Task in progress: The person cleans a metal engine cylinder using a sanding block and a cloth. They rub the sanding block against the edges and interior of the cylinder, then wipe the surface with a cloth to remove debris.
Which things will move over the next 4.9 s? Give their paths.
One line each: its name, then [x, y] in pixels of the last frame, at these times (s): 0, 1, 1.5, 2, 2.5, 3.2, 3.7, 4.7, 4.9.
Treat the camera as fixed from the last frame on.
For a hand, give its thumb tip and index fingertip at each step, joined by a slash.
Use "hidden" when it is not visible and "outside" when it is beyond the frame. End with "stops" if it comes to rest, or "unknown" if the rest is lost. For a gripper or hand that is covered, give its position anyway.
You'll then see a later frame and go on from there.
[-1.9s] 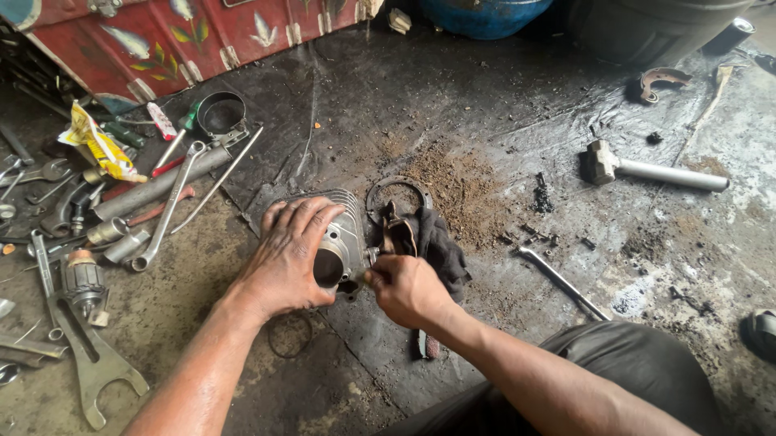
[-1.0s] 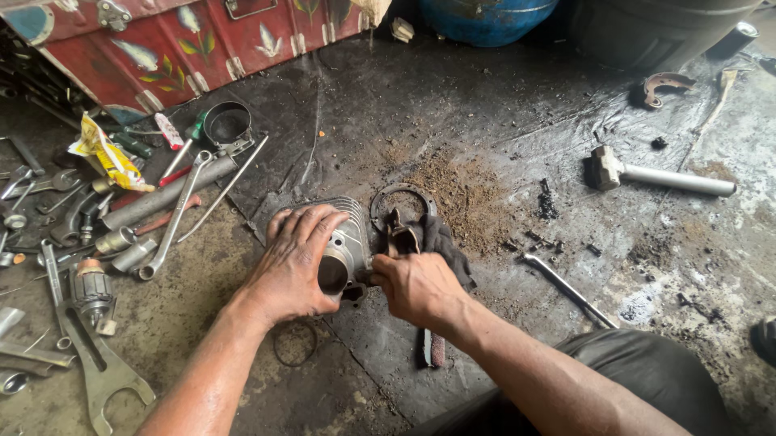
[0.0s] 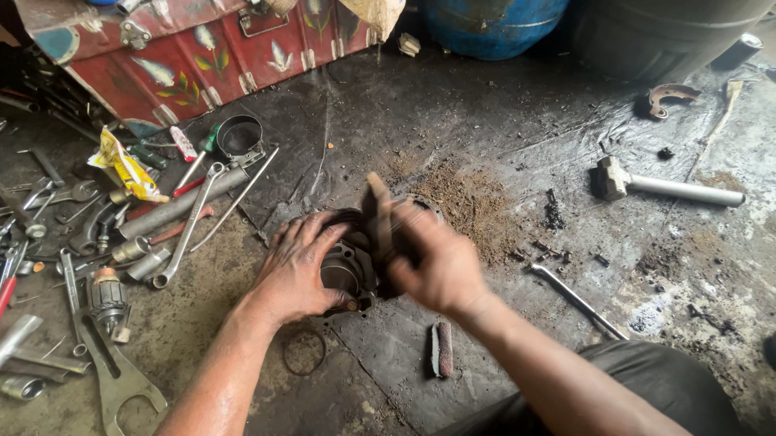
small sanding block: [381, 206] [395, 315] [374, 309] [410, 260] [381, 271] [372, 264] [366, 273] [371, 264] [371, 262]
dark dirty cloth: [386, 248] [401, 304] [402, 281] [453, 282] stops
right hand: [399, 261]/[387, 219] [402, 326]/[395, 301] [374, 318]/[374, 283] [411, 268]/[396, 249] [391, 273]/[389, 272] [380, 263]/[379, 268] [375, 279]/[380, 278] [377, 274]/[381, 277] [374, 268]/[383, 273]

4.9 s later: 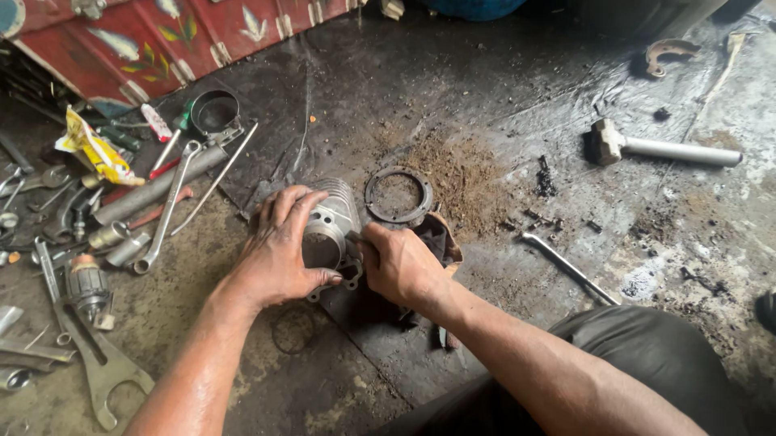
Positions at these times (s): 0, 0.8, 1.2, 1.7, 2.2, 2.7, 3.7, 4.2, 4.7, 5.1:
small sanding block: [356, 240] [357, 250] [357, 253] [353, 249] [350, 240] [351, 256] [370, 250] [381, 231] [368, 223] [365, 246]
right hand: [360, 246]/[370, 251] [362, 252]/[369, 253] [359, 256]/[363, 259] [369, 254]/[357, 243] [362, 246]/[361, 237] [373, 271]/[356, 257] [376, 250]/[360, 245] [390, 234]/[380, 241] [374, 231]/[373, 223] [369, 241]/[371, 238]

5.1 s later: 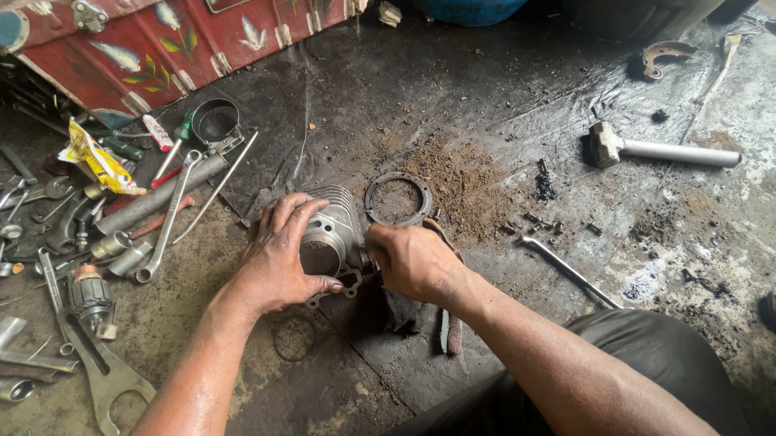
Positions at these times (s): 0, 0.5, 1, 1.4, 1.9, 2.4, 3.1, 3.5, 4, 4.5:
small sanding block: [366, 252] [342, 228] [341, 230] [341, 233] [346, 244] [399, 278] [379, 245] [331, 213] [400, 169] [390, 260]
dark dirty cloth: [412, 288] [412, 288] [412, 288] [412, 288] [412, 288] [414, 276] [355, 229] [340, 235] [359, 213] [397, 266]
left hand: [338, 294]/[327, 195] [328, 289]/[323, 197] [330, 290]/[323, 197] [328, 289]/[321, 197] [333, 290]/[321, 199] [338, 303]/[325, 198] [336, 281]/[319, 198] [336, 282]/[323, 199] [340, 274]/[321, 205] [339, 272]/[321, 213]
right hand: [370, 247]/[372, 244] [354, 237]/[349, 226] [356, 241]/[349, 231] [359, 243]/[355, 236] [353, 247]/[352, 243] [403, 291]/[393, 277] [383, 268]/[370, 247] [336, 267]/[340, 229] [360, 242]/[357, 226] [393, 273]/[402, 275]

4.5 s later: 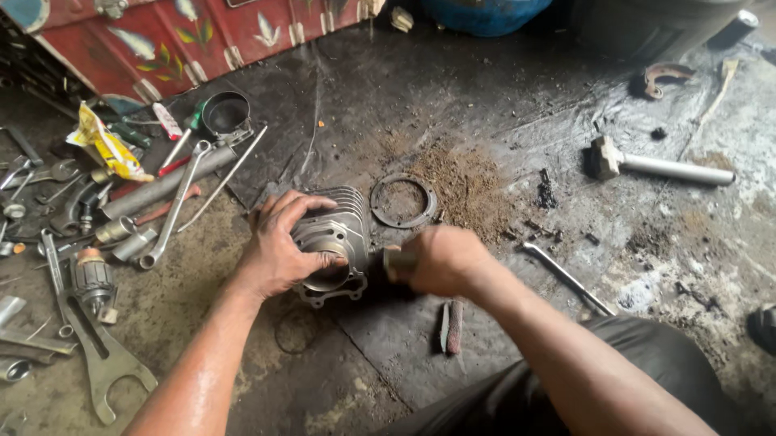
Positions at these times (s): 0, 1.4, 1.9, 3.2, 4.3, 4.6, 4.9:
small sanding block: [396, 259] [387, 237] [398, 233] [368, 255] [376, 241] [369, 241] [361, 240]
dark dirty cloth: [406, 264] [374, 247] [394, 256] [420, 316] stops
left hand: [346, 268]/[332, 209] [348, 254]/[325, 207] [343, 249]/[325, 207] [345, 251]/[324, 203] [348, 251]/[327, 203] [347, 252]/[326, 205] [345, 256]/[328, 208]
right hand: [400, 272]/[407, 275] [384, 249]/[378, 229] [398, 233]/[396, 224] [378, 254]/[372, 254] [376, 235]/[378, 245] [373, 240]/[380, 245] [370, 244]/[376, 243]

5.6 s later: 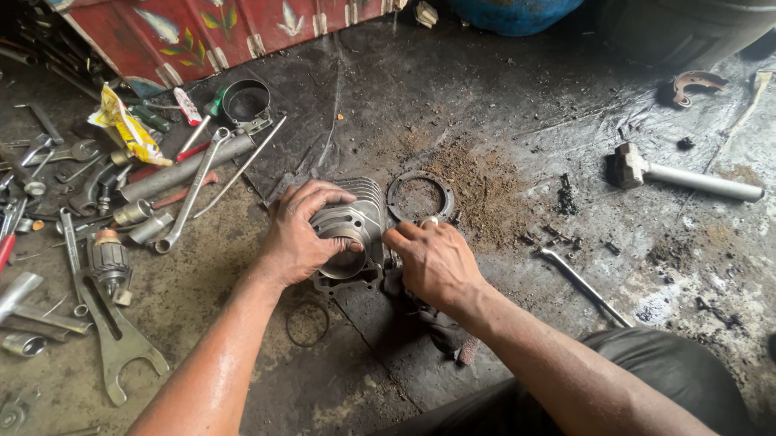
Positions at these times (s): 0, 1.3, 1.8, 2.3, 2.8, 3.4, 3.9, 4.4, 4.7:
small sanding block: [395, 239] [391, 210] [392, 211] [392, 209] [395, 207] [391, 208] [391, 212] [416, 243] [393, 261]
left hand: [365, 257]/[352, 204] [345, 251]/[365, 217] [346, 253]/[363, 221] [342, 250]/[363, 223] [342, 247]/[361, 216] [345, 251]/[361, 220] [346, 253]/[362, 222] [362, 283]/[366, 211] [352, 290]/[369, 193]
right hand: [411, 250]/[391, 240] [402, 236]/[380, 233] [408, 231]/[382, 235] [407, 236]/[379, 234] [401, 240]/[381, 225] [401, 235]/[381, 231] [383, 229]/[377, 241] [418, 254]/[418, 252] [389, 266]/[396, 253]

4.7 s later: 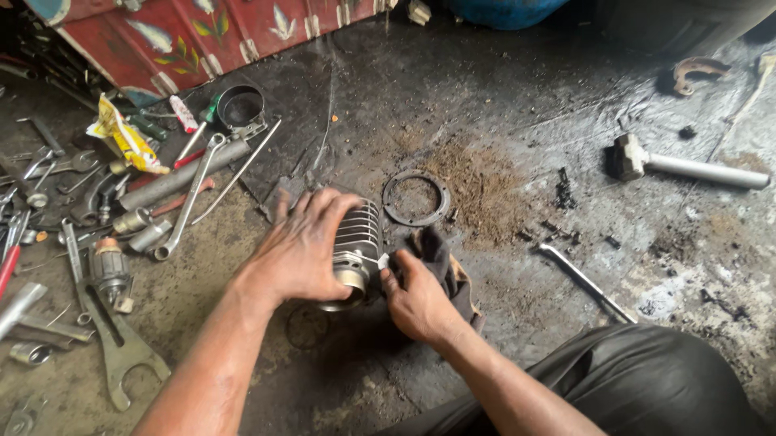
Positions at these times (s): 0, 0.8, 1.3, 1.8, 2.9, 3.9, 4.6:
finned metal engine cylinder: [344, 249] [352, 231] stops
small sanding block: [387, 264] [411, 246] [403, 250] [397, 254] stops
left hand: [346, 294]/[360, 197] [384, 275]/[353, 188] [380, 265]/[358, 194] [375, 267]/[356, 195] [374, 262]/[358, 201] [372, 271]/[352, 202] [375, 271]/[350, 204]
right hand: [382, 269]/[390, 255] [415, 251]/[420, 236] [399, 244]/[395, 248] [396, 247]/[395, 249] [394, 247]/[399, 241] [392, 251]/[392, 248] [394, 255]/[398, 246]

